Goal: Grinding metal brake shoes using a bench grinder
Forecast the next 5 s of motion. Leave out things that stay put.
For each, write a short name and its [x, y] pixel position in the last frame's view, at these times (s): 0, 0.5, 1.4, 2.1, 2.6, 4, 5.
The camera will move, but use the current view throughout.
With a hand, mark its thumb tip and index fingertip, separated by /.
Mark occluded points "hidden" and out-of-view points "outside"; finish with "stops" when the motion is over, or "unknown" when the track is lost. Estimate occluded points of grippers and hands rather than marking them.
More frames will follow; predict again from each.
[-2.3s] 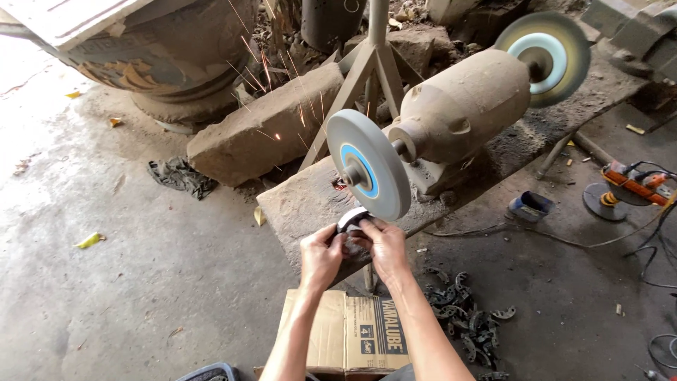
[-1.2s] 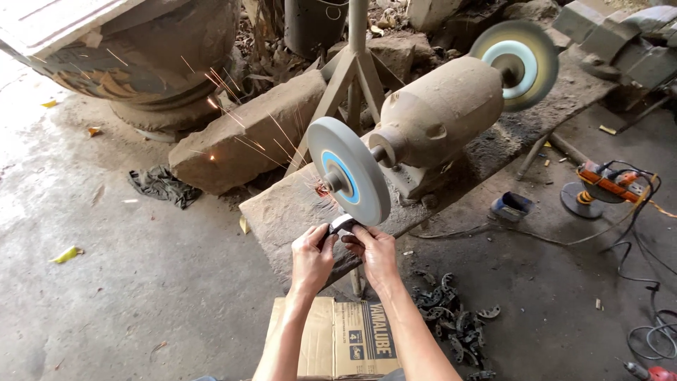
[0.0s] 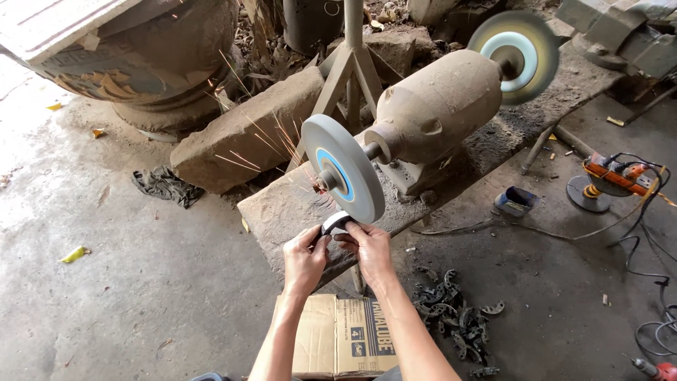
curved metal brake shoe: [335, 222] [333, 220] [356, 224] [351, 226] [362, 224] stops
left hand: [326, 236]/[325, 226] [321, 236]/[318, 224] [358, 232]/[357, 224] [350, 238]/[349, 231] [362, 231]/[363, 227] [365, 242]/[370, 238] [361, 248]/[364, 244]
right hand: [346, 223]/[343, 222] [340, 221]/[339, 218] [373, 218]/[373, 216] [367, 220]/[367, 216] [381, 216]/[382, 214] [378, 220]/[379, 218] [371, 217]/[370, 215]

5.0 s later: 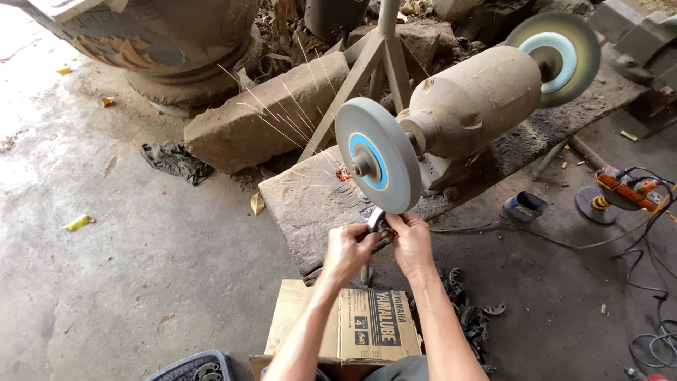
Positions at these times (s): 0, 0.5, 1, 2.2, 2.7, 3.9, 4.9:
curved metal brake shoe: [376, 220] [360, 215] [357, 214] [367, 219] [370, 216] [361, 217] outside
left hand: [375, 239]/[378, 235] [353, 232]/[355, 229] [351, 229]/[352, 226] [362, 228]/[366, 229] [357, 229]/[355, 219] [348, 232]/[346, 223] outside
right hand: [386, 209]/[386, 207] [373, 212]/[373, 210] [370, 214]/[369, 214] [379, 213]/[379, 211] [378, 219]/[379, 214] [373, 217]/[372, 214] [443, 319]/[434, 304]

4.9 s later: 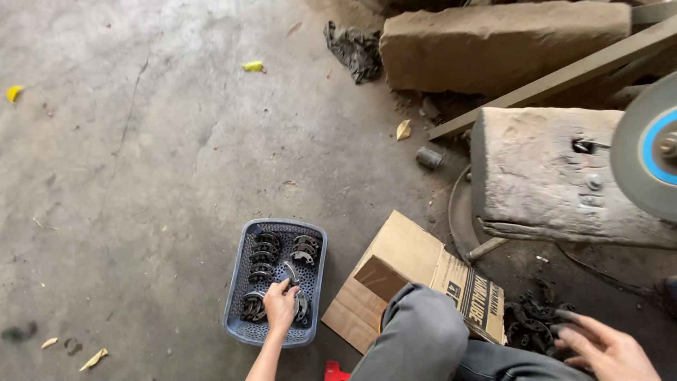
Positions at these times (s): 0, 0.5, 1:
curved metal brake shoe: [290, 274] [293, 249] [292, 241]
left hand: [298, 286]/[291, 279] [293, 257]/[292, 253] [292, 255]/[284, 243]
right hand: [565, 333]/[557, 314] [539, 341]/[537, 325] [546, 323]/[546, 307]

